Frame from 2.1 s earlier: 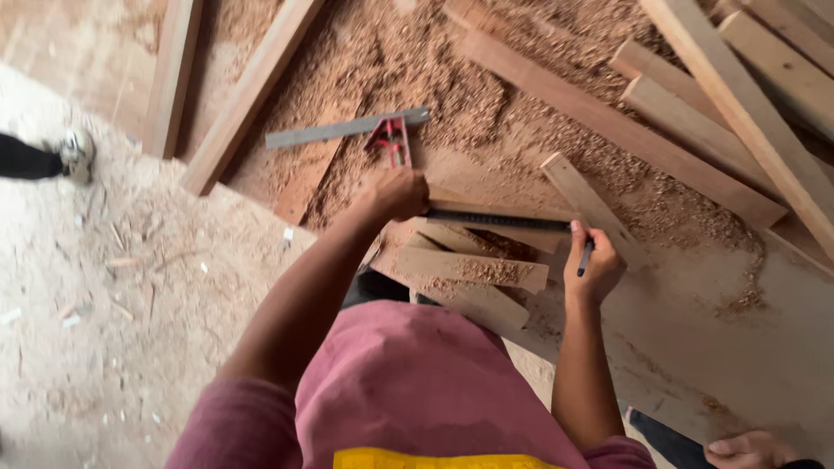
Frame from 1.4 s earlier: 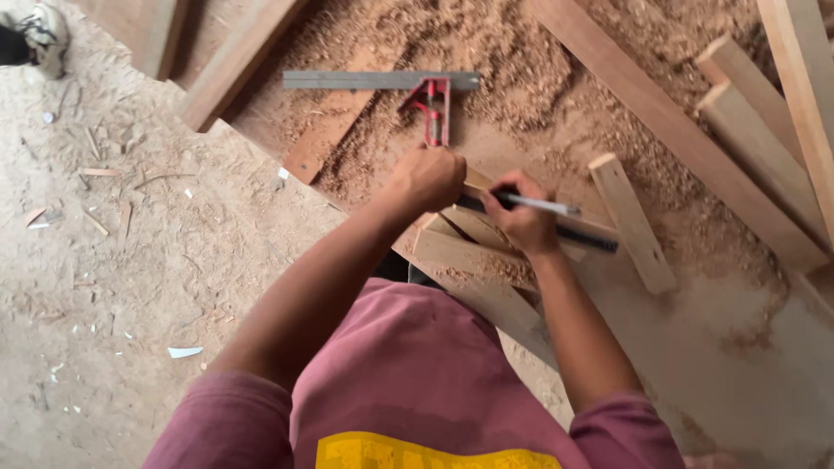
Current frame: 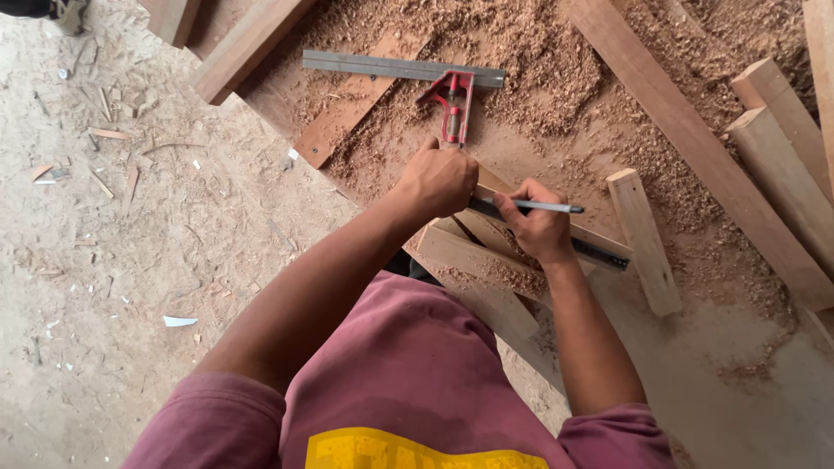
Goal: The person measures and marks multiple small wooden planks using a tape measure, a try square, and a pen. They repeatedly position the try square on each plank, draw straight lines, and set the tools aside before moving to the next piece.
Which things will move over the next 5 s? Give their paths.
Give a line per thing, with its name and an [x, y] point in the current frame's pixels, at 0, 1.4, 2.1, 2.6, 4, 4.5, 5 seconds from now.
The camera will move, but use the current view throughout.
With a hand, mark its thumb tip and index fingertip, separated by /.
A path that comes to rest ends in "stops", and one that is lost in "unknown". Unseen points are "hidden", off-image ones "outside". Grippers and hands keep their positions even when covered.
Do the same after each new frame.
orange tape measure with black blade: [482, 206] [501, 226] [490, 221] stops
grey pen: [541, 206] [586, 224] [563, 241] [558, 228] stops
short pinkish wooden plank: [547, 232] [520, 204] [511, 200] [513, 201] [542, 220] stops
left hand: [466, 181]/[451, 194] [461, 186]/[458, 184] [465, 193]/[461, 187] [462, 191]/[464, 186] [473, 190]/[471, 182] [470, 188]/[468, 180] [466, 190]/[463, 184]
right hand: [500, 195]/[511, 209] [606, 211]/[591, 240] [517, 229]/[530, 231] [519, 215]/[538, 227] [505, 207]/[529, 222] stops

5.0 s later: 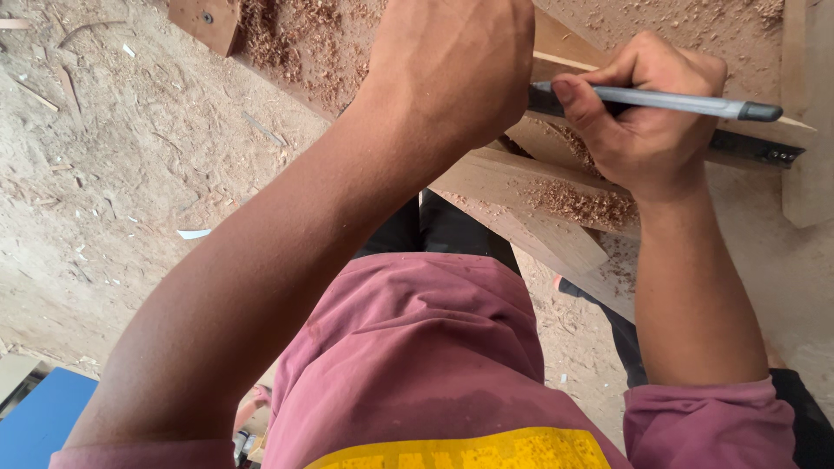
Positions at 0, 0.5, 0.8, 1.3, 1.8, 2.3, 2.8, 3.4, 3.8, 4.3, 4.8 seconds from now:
orange tape measure with black blade: [542, 99] [588, 143] [473, 254] [508, 205] [446, 223] [427, 199] [441, 199] [458, 213] [456, 216] [428, 215] [463, 226]
grey pen: [662, 100] outside [804, 207] [802, 138] [681, 245] [496, 284] [547, 226] [581, 232] [614, 192] [582, 166] [697, 258]
short pinkish wooden plank: [654, 111] [632, 117] [668, 131] [758, 63] [788, 80] stops
short pale wooden plank: [541, 193] [541, 193] [541, 193] [541, 193] [541, 193] [541, 193] [551, 175] [526, 162] [594, 168] [602, 100] [543, 157]
left hand: [494, 54]/[487, 43] [495, 99]/[479, 108] [397, 239]/[389, 243] [417, 196]/[401, 190] [371, 192]/[368, 200] [404, 184]/[407, 191] [405, 180]/[405, 185] [396, 183]/[409, 195] [388, 188]/[389, 196] [349, 195]/[352, 199] [383, 214]/[373, 216]
right hand: [562, 84]/[601, 102] outside [705, 175]/[801, 119] [754, 120]/outside [663, 221]/[703, 202] [460, 256]/[463, 236] [517, 206]/[554, 195] [552, 211]/[575, 199] [645, 159]/[609, 150] [554, 158]/[603, 134] [695, 213]/[709, 204]

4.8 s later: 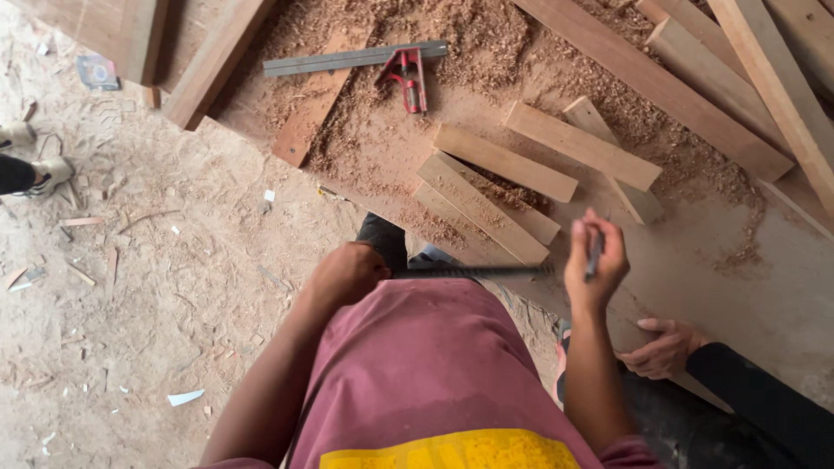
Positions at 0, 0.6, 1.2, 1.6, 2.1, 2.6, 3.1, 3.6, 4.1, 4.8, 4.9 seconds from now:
orange tape measure with black blade: [443, 272] [465, 216] [460, 222] [461, 225] [464, 222] [468, 219] [478, 220] [445, 221] stops
grey pen: [594, 253] [569, 293] [555, 278] [557, 253] [566, 248] [585, 236] [584, 236] [491, 214] [492, 207] [491, 231] [491, 228]
short pale wooden plank: [482, 212] [475, 233] [477, 226] [481, 226] [482, 229] [490, 224] [499, 222] stops
left hand: [385, 268]/[378, 275] [415, 178]/[400, 173] [399, 187]/[387, 195] [396, 202]/[392, 203] [404, 206]/[393, 201] [409, 209]/[401, 205] [413, 203]/[409, 202] [424, 207]/[418, 203] [424, 206]/[419, 203] [421, 215]/[416, 218] [420, 220]/[416, 222]
right hand: [577, 223]/[586, 220] [547, 265]/[556, 263] [546, 252]/[556, 255] [547, 238]/[561, 238] [557, 240]/[564, 241] [562, 221]/[571, 232] [579, 212]/[591, 211] [447, 210]/[456, 204] [447, 207]/[468, 215] [446, 225]/[469, 230] [444, 229]/[465, 230]

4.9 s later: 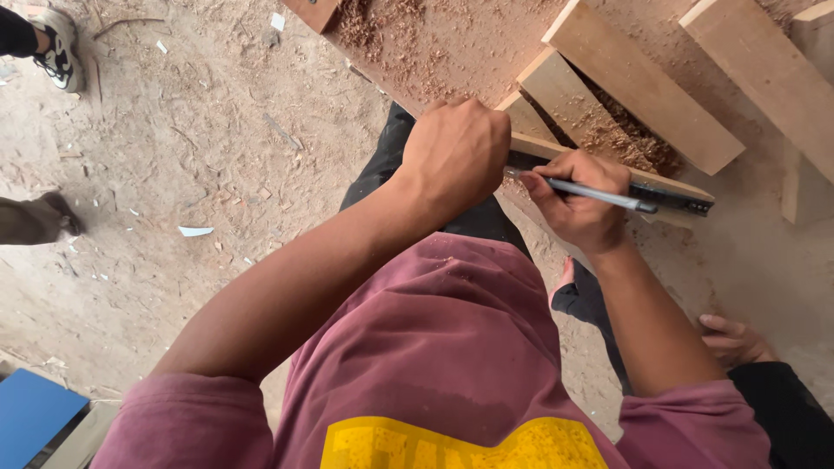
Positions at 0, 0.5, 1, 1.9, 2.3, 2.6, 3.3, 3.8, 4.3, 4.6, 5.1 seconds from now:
orange tape measure with black blade: [523, 162] [518, 158] [519, 160] [521, 160] [519, 160] [520, 160] [521, 161] [531, 162] [557, 236] [499, 296] [400, 242]
grey pen: [586, 191] [579, 191] [579, 195] [605, 171] [592, 171] [596, 170] [596, 169] [645, 164] [648, 272] [561, 304] [630, 202]
short pale wooden plank: [606, 180] [604, 178] [605, 179] [605, 176] [607, 179] [608, 178] [608, 177] [608, 177] [597, 183] [597, 183] [582, 173]
left hand: [488, 150]/[480, 151] [488, 149]/[477, 151] [487, 150]/[478, 150] [492, 127]/[483, 114] [488, 131]/[481, 116] [489, 132]/[482, 120] [489, 131]/[484, 119] [489, 127]/[484, 121] [483, 202]/[479, 204] [459, 261]/[488, 186] [390, 183]/[411, 187]
right hand: [520, 178]/[546, 179] [513, 174]/[544, 176] [512, 175]/[547, 179] [543, 153]/[560, 153] [534, 151]/[549, 156] [533, 152]/[550, 156] [533, 149]/[552, 155] [574, 140]/[580, 147] [595, 257]/[637, 226] [544, 260]/[558, 264] [596, 200]/[639, 155]

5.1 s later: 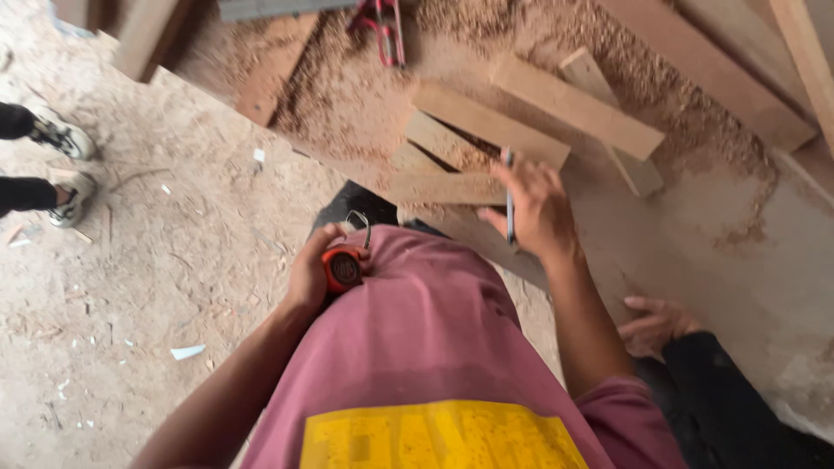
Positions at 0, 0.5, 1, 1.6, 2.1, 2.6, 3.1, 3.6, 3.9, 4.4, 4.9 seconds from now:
orange tape measure with black blade: [343, 267] [348, 195] [353, 118] stops
grey pen: [509, 202] [508, 195] [514, 194] [484, 212] [483, 221] [490, 221] [449, 162] [471, 170] [479, 169] [495, 157] [499, 162]
try square with red handle: [362, 8] [362, 8] [359, 8] [380, 112] [418, 148] [413, 154] [415, 163] [402, 167] [400, 168] stops
short pale wooden plank: [469, 189] [483, 149] [484, 157] [471, 166] [467, 172] [471, 175] [469, 165] [473, 169] stops
left hand: [332, 226]/[353, 231] [382, 116]/[362, 85] [376, 40]/outside [399, 119]/[400, 84] [421, 160]/[399, 83] [413, 171]/[413, 108] [424, 170]/[426, 109] [437, 150]/[432, 113] [439, 148]/[432, 119] stops
right hand: [489, 208]/[499, 166] [493, 192]/[522, 161] [496, 191]/[526, 155] [467, 210]/[498, 182] [465, 223]/[493, 187] [477, 225]/[498, 187] [438, 166]/[449, 135] [457, 147]/[457, 131] [463, 146]/[469, 130] [466, 130]/[482, 111] [465, 135]/[477, 119]

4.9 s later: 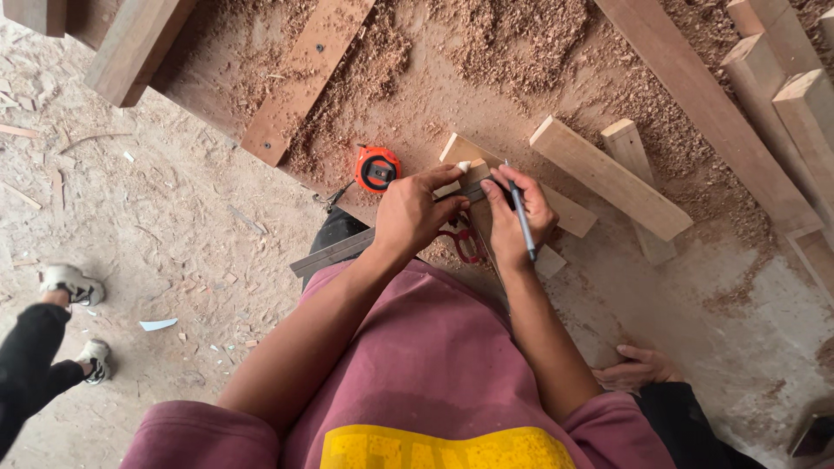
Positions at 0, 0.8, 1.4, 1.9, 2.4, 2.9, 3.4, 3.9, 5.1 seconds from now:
grey pen: [521, 218] [524, 167] [516, 158] [561, 221] [549, 196] [614, 157] [586, 225] [504, 262] [501, 231]
short pinkish wooden plank: [611, 179] [611, 179] [611, 179] [611, 179] [611, 179] [587, 159] [587, 178] [478, 237] [479, 237]
short pale wooden plank: [498, 236] [504, 249] [502, 248] [502, 240] [538, 139] [574, 56] stops
left hand: [467, 202]/[459, 168] [467, 200]/[458, 167] [467, 200]/[458, 169] [468, 199]/[459, 165] [450, 213]/[426, 151] [451, 218]/[434, 178] [455, 218]/[433, 174] [452, 213]/[430, 158] [448, 194]/[438, 158]
right hand: [489, 182]/[504, 168] [475, 172]/[489, 181] [470, 171]/[486, 178] [541, 193]/[546, 188] [533, 175]/[551, 173] [587, 136]/[623, 126] [568, 196]/[597, 203] [489, 237]/[499, 236] [483, 212]/[492, 198]

